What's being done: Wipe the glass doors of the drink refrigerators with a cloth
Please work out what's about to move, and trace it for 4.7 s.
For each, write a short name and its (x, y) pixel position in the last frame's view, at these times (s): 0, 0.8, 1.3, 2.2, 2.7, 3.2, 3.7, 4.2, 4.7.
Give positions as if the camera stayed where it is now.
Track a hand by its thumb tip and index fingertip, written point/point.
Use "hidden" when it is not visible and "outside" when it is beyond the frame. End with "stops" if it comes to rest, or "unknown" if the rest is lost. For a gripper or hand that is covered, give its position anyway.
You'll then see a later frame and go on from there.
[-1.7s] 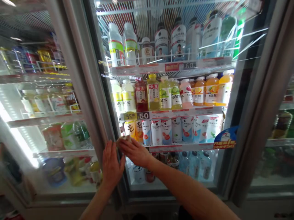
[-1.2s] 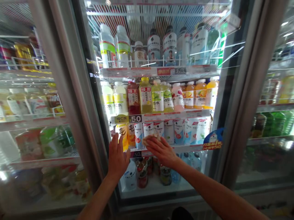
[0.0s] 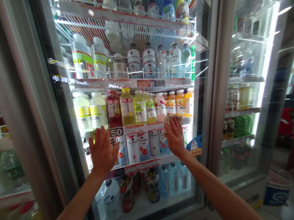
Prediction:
beige wiping cloth: (172, 120) (162, 111) (174, 102) (184, 79) (178, 70) (158, 62) (154, 50) (150, 33) (88, 13)
left hand: (119, 141)/(109, 130) (128, 128)/(119, 114) (127, 125)/(119, 110) (118, 108)/(109, 89) (112, 98)/(103, 80) (106, 86)/(93, 65) (97, 76)/(83, 56) (93, 74)/(80, 53) (50, 71)/(30, 39)
right hand: (172, 131)/(170, 123) (165, 122)/(161, 113) (169, 113)/(168, 101) (173, 90)/(174, 75) (170, 81)/(171, 63) (157, 76)/(152, 61) (154, 64)/(148, 51) (143, 46)/(137, 29) (80, 30)/(69, 10)

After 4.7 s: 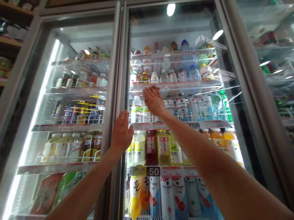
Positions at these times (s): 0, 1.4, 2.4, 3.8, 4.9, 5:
beige wiping cloth: (151, 92) (158, 118) (147, 122) (139, 114) (151, 112) (166, 120)
left hand: (131, 126)/(129, 112) (155, 126)/(160, 117) (152, 131)/(150, 118) (148, 126)/(148, 113) (159, 122)/(156, 111) (167, 128)/(167, 117)
right hand: (146, 100)/(142, 92) (200, 122)/(197, 113) (201, 124)/(197, 113) (200, 129)/(197, 118) (201, 130)/(197, 120) (201, 130)/(197, 120)

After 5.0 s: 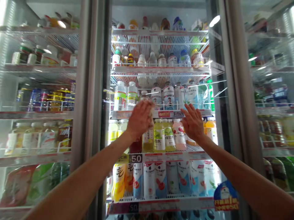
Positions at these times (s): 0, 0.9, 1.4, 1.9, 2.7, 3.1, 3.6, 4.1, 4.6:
beige wiping cloth: (148, 107) (153, 110) (154, 103) (148, 100) (196, 95) (207, 85) (193, 88) (190, 103) (188, 113)
left hand: (148, 116)/(150, 104) (152, 116)/(155, 105) (157, 110)/(156, 98) (128, 117)/(123, 104) (129, 117)/(124, 103) unknown
right hand: (183, 118)/(180, 108) (183, 120)/(179, 110) (181, 117)/(177, 106) (148, 113)/(144, 104) (192, 105)/(191, 93) (199, 89)/(201, 79) (188, 97)/(186, 87) (190, 112)/(187, 101) (191, 122)/(190, 110)

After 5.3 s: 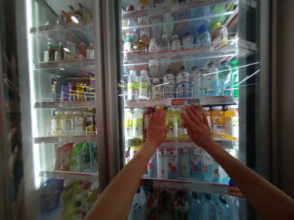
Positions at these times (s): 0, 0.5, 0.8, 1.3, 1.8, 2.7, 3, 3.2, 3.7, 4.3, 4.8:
beige wiping cloth: (191, 112) (194, 123) (174, 136) (186, 129) (179, 141) (213, 142) (180, 142) (180, 144) (157, 133) (149, 126) (167, 120)
left hand: (168, 125)/(166, 112) (162, 139)/(160, 126) (160, 144)/(158, 131) (157, 152)/(154, 138) (156, 153)/(152, 141) (158, 155)/(153, 144) (173, 159)/(175, 148) (183, 155)/(185, 142) (164, 146)/(160, 133) (157, 138)/(157, 126) (171, 135)/(171, 122)
right hand: (190, 123)/(185, 112) (187, 136)/(184, 124) (176, 146)/(170, 137) (175, 142)/(174, 131) (179, 152)/(174, 140) (199, 153)/(201, 142) (176, 157)/(179, 143) (189, 160)/(195, 147) (191, 158)/(193, 147) (191, 158)/(193, 147) unknown

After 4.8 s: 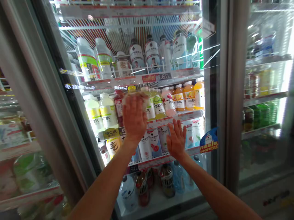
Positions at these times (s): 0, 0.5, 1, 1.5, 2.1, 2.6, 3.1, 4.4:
beige wiping cloth: (137, 99) (173, 124) (176, 103) (187, 92) (199, 116) (160, 111) (150, 131) (171, 140)
left hand: (144, 116)/(142, 101) (164, 126)/(176, 120) (174, 115)/(181, 104) (188, 107)/(193, 93) (193, 122)/(203, 112) (163, 131)/(171, 121) (148, 142)/(149, 131) (135, 167)/(125, 149)

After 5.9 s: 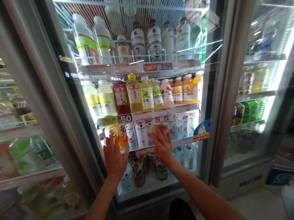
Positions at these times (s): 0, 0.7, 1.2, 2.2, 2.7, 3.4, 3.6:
beige wiping cloth: (160, 130) (195, 131) (191, 129) (164, 122) (178, 117) (153, 116) (127, 131)
left hand: (127, 147)/(116, 137) (128, 148)/(117, 138) (129, 149)/(117, 140) (128, 151)/(118, 141) (127, 150)/(119, 140) (121, 152)/(108, 142) (118, 154)/(105, 143)
right hand: (158, 142)/(153, 134) (183, 141)/(183, 132) (179, 141)/(179, 131) (168, 130)/(166, 121) (179, 126)/(177, 118) (147, 131)/(143, 121) (129, 141)/(121, 134)

